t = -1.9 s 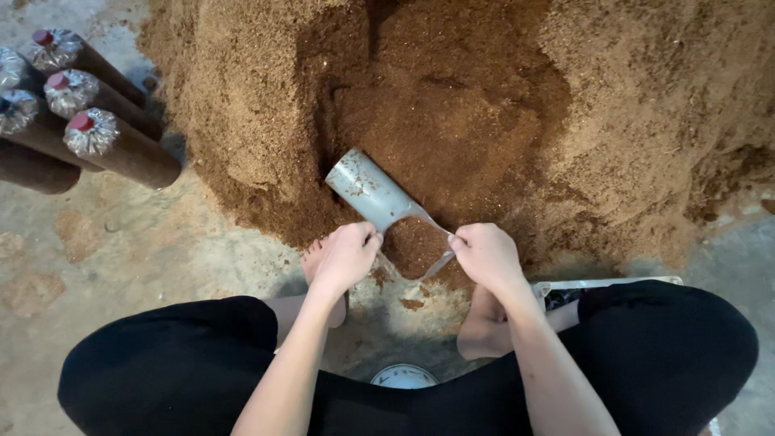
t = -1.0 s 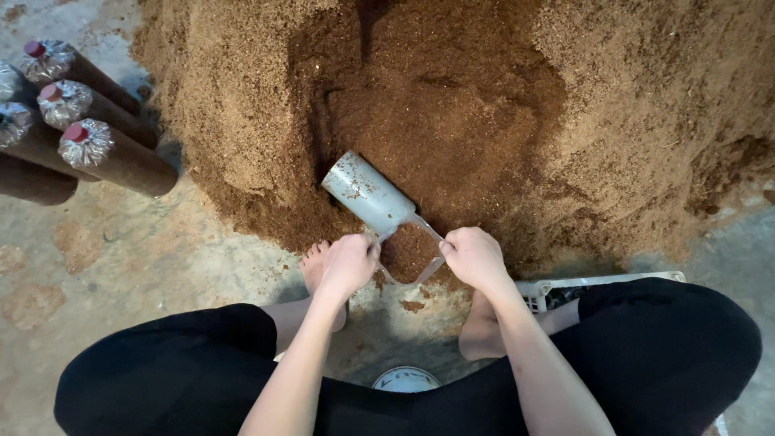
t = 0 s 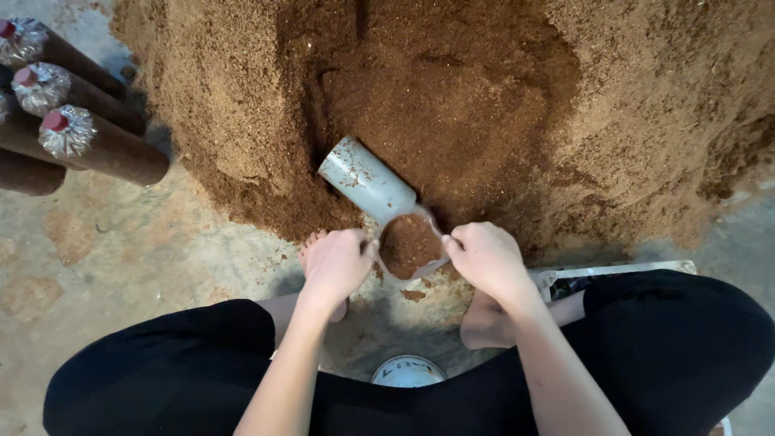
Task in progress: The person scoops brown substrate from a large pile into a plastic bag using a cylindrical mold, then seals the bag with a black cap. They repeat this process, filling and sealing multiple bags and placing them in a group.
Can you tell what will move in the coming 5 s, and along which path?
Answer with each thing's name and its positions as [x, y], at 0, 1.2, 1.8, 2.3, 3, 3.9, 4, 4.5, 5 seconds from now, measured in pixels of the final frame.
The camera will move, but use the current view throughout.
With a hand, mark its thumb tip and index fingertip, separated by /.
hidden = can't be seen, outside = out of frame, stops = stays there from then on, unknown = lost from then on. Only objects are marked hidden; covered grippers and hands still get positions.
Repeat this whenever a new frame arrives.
black perforated cap: hidden hidden hidden hidden hidden hidden hidden [582, 317] [592, 296]
left hand: [377, 248]/[372, 257] [371, 235]/[377, 235] [367, 230]/[341, 197] [352, 164]/[356, 177] [732, 324]/[721, 298] [615, 343]/[611, 340] [602, 333]/[597, 333] [591, 321]/[590, 323] [608, 309]/[599, 304]
right hand: [445, 243]/[455, 259] [454, 219]/[455, 231] [449, 210]/[457, 187] [496, 152]/[508, 146] [695, 329]/[697, 319] [615, 344]/[619, 344] [629, 352]/[631, 348] [639, 376]/[646, 374] [621, 348]/[637, 339]

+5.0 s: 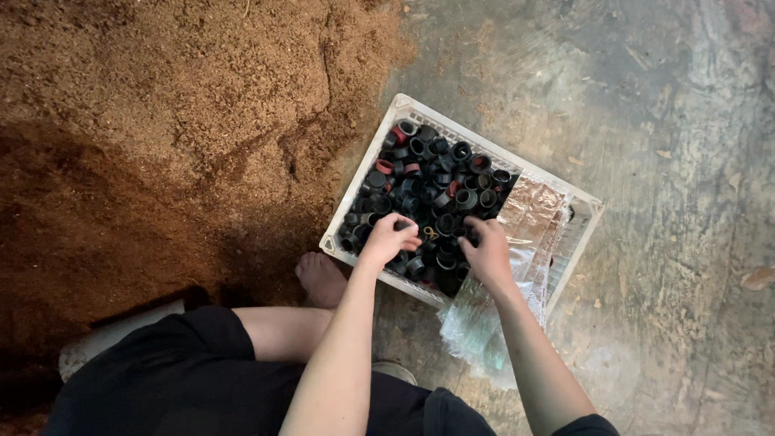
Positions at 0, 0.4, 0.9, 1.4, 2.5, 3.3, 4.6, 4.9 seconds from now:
clear plastic bag of brown substrate: [196, 354] [196, 354] [196, 354] [196, 354] [242, 330] stops
black perforated cap: [402, 226] [333, 207] [333, 195] [396, 153] [238, 336] [244, 328] stops
black plastic neck ring: [447, 258] [396, 213] [401, 178] [486, 185] [269, 302] [277, 289] [274, 297] [268, 299]
left hand: [418, 227]/[415, 225] [335, 189]/[338, 206] [323, 179]/[324, 180] [399, 129]/[405, 136] [258, 322]/[252, 320] [267, 311]/[258, 313] [263, 309]/[257, 305] [263, 307]/[255, 304]
right hand: [460, 241]/[465, 223] [398, 222]/[398, 214] [415, 181]/[408, 156] [496, 192]/[497, 165] [271, 333]/[226, 303] [263, 309]/[252, 287] [280, 312]/[259, 290] [254, 313]/[241, 297]

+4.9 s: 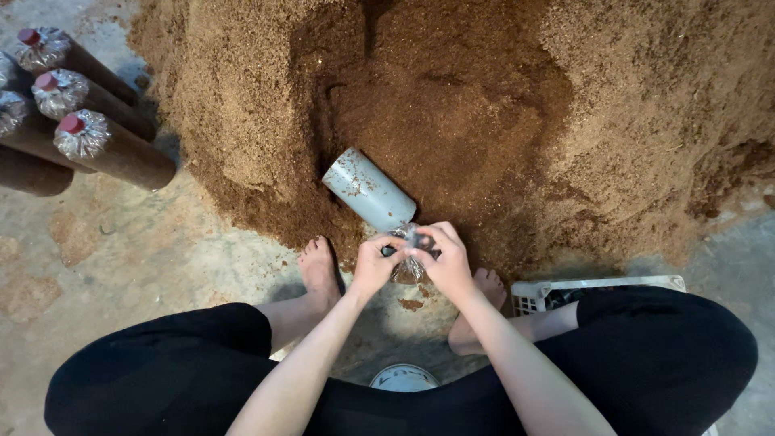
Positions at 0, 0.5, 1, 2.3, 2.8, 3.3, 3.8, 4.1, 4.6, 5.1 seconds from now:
black plastic neck ring: [429, 252] [410, 253] [406, 251] [408, 251] [408, 253] [406, 255] [406, 250] stops
left hand: [411, 253]/[409, 245] [397, 261]/[395, 235] [409, 260]/[407, 240] [414, 262]/[409, 242] [414, 267]/[411, 246] [412, 265]/[412, 244] [410, 261]/[407, 241] [410, 262]/[408, 241] [411, 262]/[410, 244] [419, 254]/[403, 256]
right hand: [408, 251]/[415, 232] [401, 263]/[401, 243] [403, 262]/[411, 248] [423, 241]/[420, 242] [413, 256]/[412, 250] [409, 250]/[416, 254] [407, 253]/[417, 245] [418, 256]/[421, 254] [421, 249]/[424, 256] [424, 253]/[424, 254]

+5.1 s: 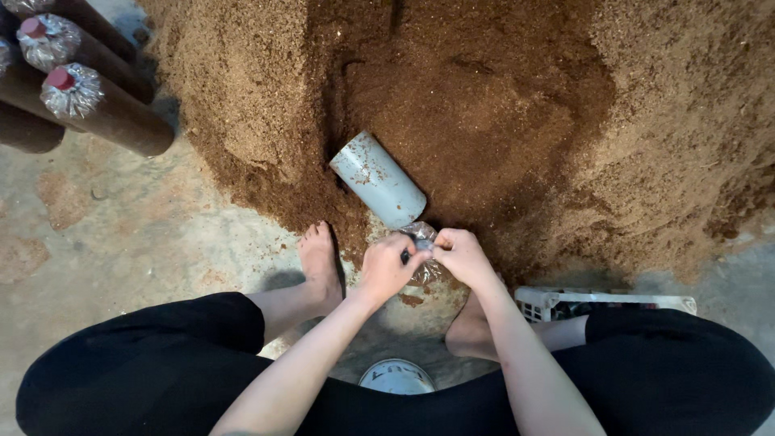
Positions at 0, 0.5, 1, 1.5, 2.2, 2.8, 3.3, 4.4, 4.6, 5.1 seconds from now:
left hand: [429, 255]/[412, 256] [427, 256]/[412, 255] [401, 251]/[400, 257] [400, 250]/[408, 256] [399, 241]/[402, 245] [413, 249]/[405, 241] [419, 264]/[418, 243] stops
right hand: [433, 252]/[433, 254] [429, 253]/[428, 254] [430, 247]/[430, 256] [428, 252]/[423, 251] [416, 252]/[421, 258] [413, 255]/[419, 256] [414, 254]/[419, 264] [414, 255]/[422, 257] [419, 256]/[426, 262] [420, 262]/[430, 265]

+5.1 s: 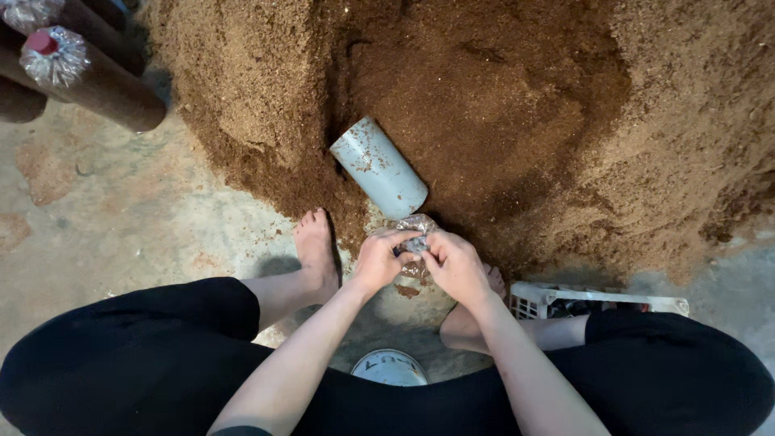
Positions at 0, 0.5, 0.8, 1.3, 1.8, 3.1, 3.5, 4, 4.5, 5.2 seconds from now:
left hand: [420, 258]/[423, 234] [421, 260]/[421, 237] [421, 259]/[420, 236] [424, 251]/[411, 237] [412, 248]/[406, 248] [411, 239]/[409, 253] [407, 237]/[404, 249] [406, 235]/[402, 246] [416, 253]/[408, 253] [411, 257]/[408, 261]
right hand: [421, 253]/[431, 257] [417, 237]/[420, 244] [412, 239]/[419, 245] [418, 243]/[415, 233] [419, 245]/[430, 244] [422, 252]/[424, 246] [423, 248]/[427, 249] [418, 260]/[421, 256] [419, 261]/[433, 236] [428, 237]/[430, 241]

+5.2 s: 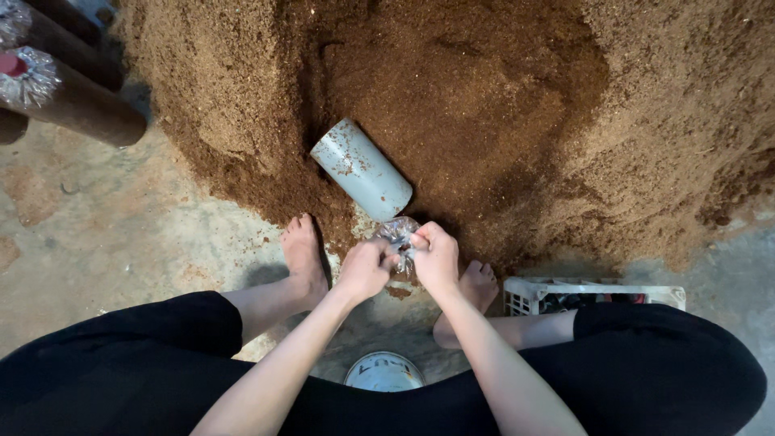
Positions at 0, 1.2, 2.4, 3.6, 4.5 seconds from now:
black perforated cap: hidden hidden hidden [380, 243] [400, 246]
left hand: [395, 259]/[392, 264] [396, 245]/[397, 252] [391, 233]/[391, 251] [389, 252]/[380, 229] [410, 262]/[406, 233]
right hand: [412, 238]/[414, 242] [409, 252]/[412, 258] [391, 252]/[398, 249] [395, 260]/[402, 235] [401, 266]/[406, 237]

